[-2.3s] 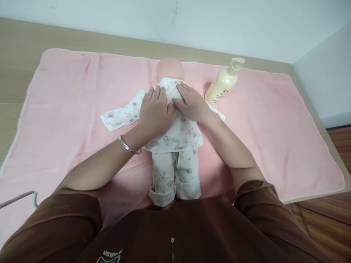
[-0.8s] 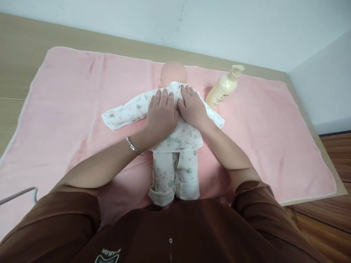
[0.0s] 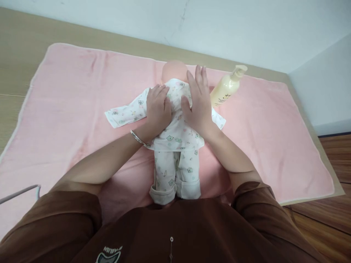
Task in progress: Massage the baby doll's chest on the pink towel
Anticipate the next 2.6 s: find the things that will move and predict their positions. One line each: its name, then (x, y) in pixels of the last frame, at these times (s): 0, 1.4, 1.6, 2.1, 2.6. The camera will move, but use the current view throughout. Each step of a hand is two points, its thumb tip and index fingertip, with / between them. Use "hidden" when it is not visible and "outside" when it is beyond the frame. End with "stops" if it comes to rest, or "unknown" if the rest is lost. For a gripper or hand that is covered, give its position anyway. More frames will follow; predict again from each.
left hand: (167, 95)/(167, 89) (166, 100)/(168, 90) (167, 99)/(170, 89) (206, 98)/(208, 92) unknown
right hand: (184, 98)/(184, 73) (173, 105)/(167, 91) (171, 109)/(172, 96) (240, 88)/(235, 64) (237, 76)/(232, 60)

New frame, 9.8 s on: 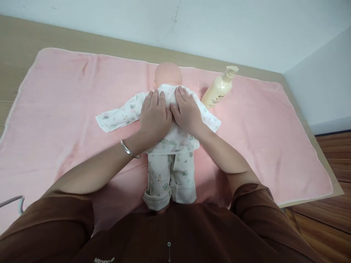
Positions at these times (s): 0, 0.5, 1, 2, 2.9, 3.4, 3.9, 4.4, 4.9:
left hand: (169, 105)/(165, 92) (170, 109)/(169, 93) (168, 108)/(166, 92) (162, 101)/(163, 94) (169, 108)/(164, 94) (168, 100)/(162, 90) (168, 100)/(166, 94) (169, 103)/(167, 93) (168, 103)/(168, 94)
right hand: (173, 106)/(174, 90) (178, 101)/(176, 89) (177, 100)/(172, 90) (169, 112)/(168, 97) (176, 101)/(177, 90) (173, 100)/(173, 89) (173, 103)/(173, 93) (174, 104)/(174, 91) (173, 103)/(173, 90)

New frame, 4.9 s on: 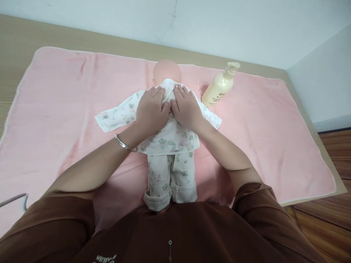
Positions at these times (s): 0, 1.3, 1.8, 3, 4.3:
left hand: (167, 102)/(167, 93) (160, 94)/(159, 89) (160, 96)/(161, 91) (209, 36)/(218, 48) (151, 78)/(179, 73)
right hand: (173, 102)/(173, 88) (167, 107)/(168, 85) (175, 98)/(168, 76) (227, 62)/(218, 61) (213, 65)/(209, 61)

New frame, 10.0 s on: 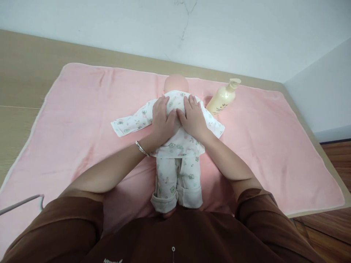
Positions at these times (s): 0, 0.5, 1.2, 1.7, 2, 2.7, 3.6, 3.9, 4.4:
left hand: (173, 110)/(170, 99) (180, 117)/(179, 105) (172, 108)/(171, 102) (173, 111)/(171, 101) (173, 109)/(170, 99) (172, 107)/(170, 101) (174, 111)/(174, 105) (174, 108)/(173, 101) (174, 107)/(173, 99)
right hand: (178, 110)/(184, 97) (181, 108)/(180, 99) (176, 118)/(176, 104) (178, 114)/(179, 101) (179, 110)/(180, 98) (177, 116)/(178, 104) (179, 111)/(180, 99) (178, 112)/(178, 101) (179, 109)/(178, 98)

